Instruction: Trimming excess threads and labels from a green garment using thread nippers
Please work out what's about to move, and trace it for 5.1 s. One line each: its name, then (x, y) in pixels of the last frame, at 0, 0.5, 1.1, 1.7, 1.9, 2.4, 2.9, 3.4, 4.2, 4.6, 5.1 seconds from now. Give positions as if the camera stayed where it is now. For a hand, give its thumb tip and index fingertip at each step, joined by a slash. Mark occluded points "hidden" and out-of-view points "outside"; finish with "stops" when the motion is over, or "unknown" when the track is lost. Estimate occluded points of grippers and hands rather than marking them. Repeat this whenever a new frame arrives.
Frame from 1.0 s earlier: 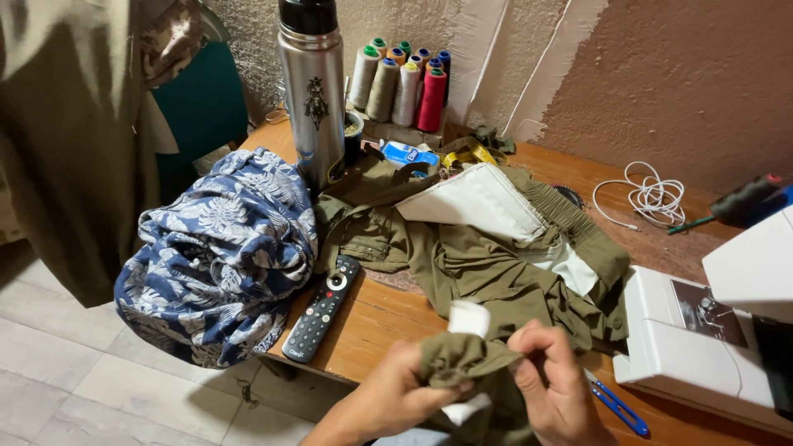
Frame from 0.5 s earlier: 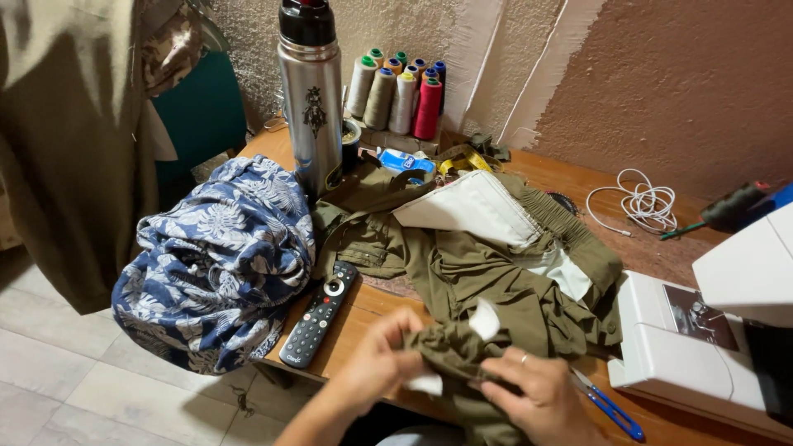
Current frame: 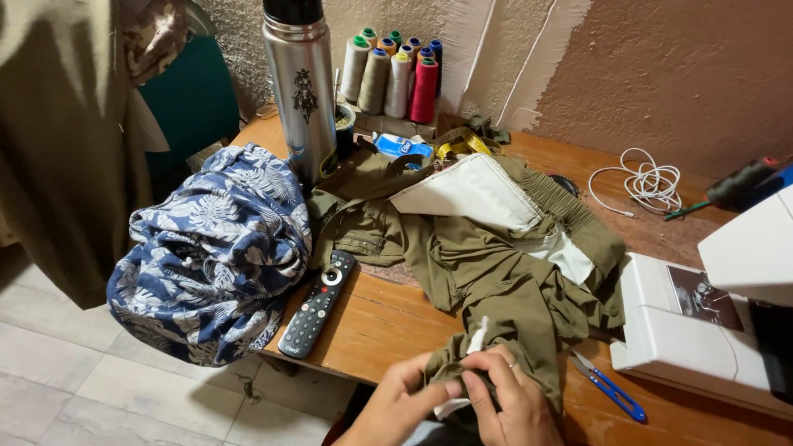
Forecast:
left hand: (461, 388)/(464, 378) (431, 351)/(432, 356) (436, 363)/(438, 368) (473, 354)/(465, 355) (477, 355)/(467, 353) (468, 340)/(467, 334) (461, 343)/(463, 342) (469, 372)/(482, 356) (475, 397)/(462, 382) (480, 377)/(468, 371) (477, 442)/(458, 412)
right hand: (470, 374)/(466, 365) (464, 383)/(479, 373) (467, 393)/(479, 384) (508, 376)/(511, 368) (521, 372)/(511, 361) (472, 398)/(482, 372) (486, 386)/(486, 400) (490, 391)/(490, 357) (503, 382)/(492, 380) (513, 372)/(502, 372) (514, 368)/(511, 366)

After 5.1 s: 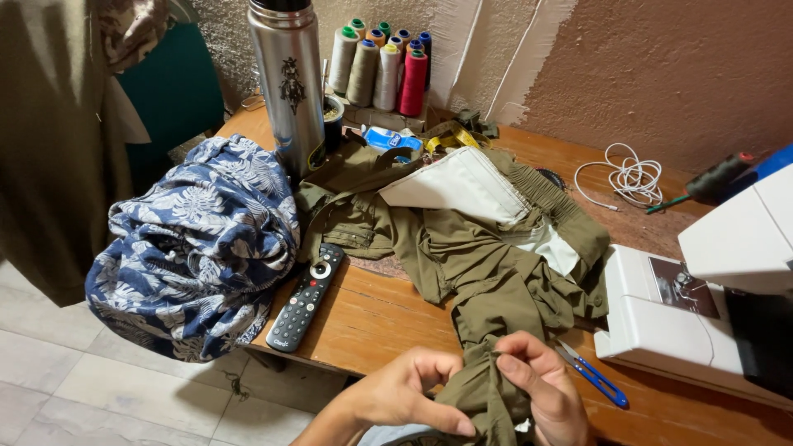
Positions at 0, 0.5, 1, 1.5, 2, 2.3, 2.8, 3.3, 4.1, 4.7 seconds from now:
left hand: (468, 432)/(449, 404) (458, 372)/(453, 375) (506, 445)/(457, 384) (443, 383)/(451, 375) (476, 390)/(446, 378) (469, 370)/(447, 373) (464, 381)/(456, 385) (460, 379)/(447, 385) (447, 401)/(448, 402) (465, 398)/(464, 398)
right hand: (503, 360)/(500, 358) (506, 359)/(504, 360) (497, 351)/(499, 350) (500, 348)/(499, 345) (492, 355)/(490, 350) (484, 361)/(488, 356) (503, 351)/(502, 349) (512, 355)/(508, 349) (487, 394)/(484, 389) (496, 380)/(489, 376)

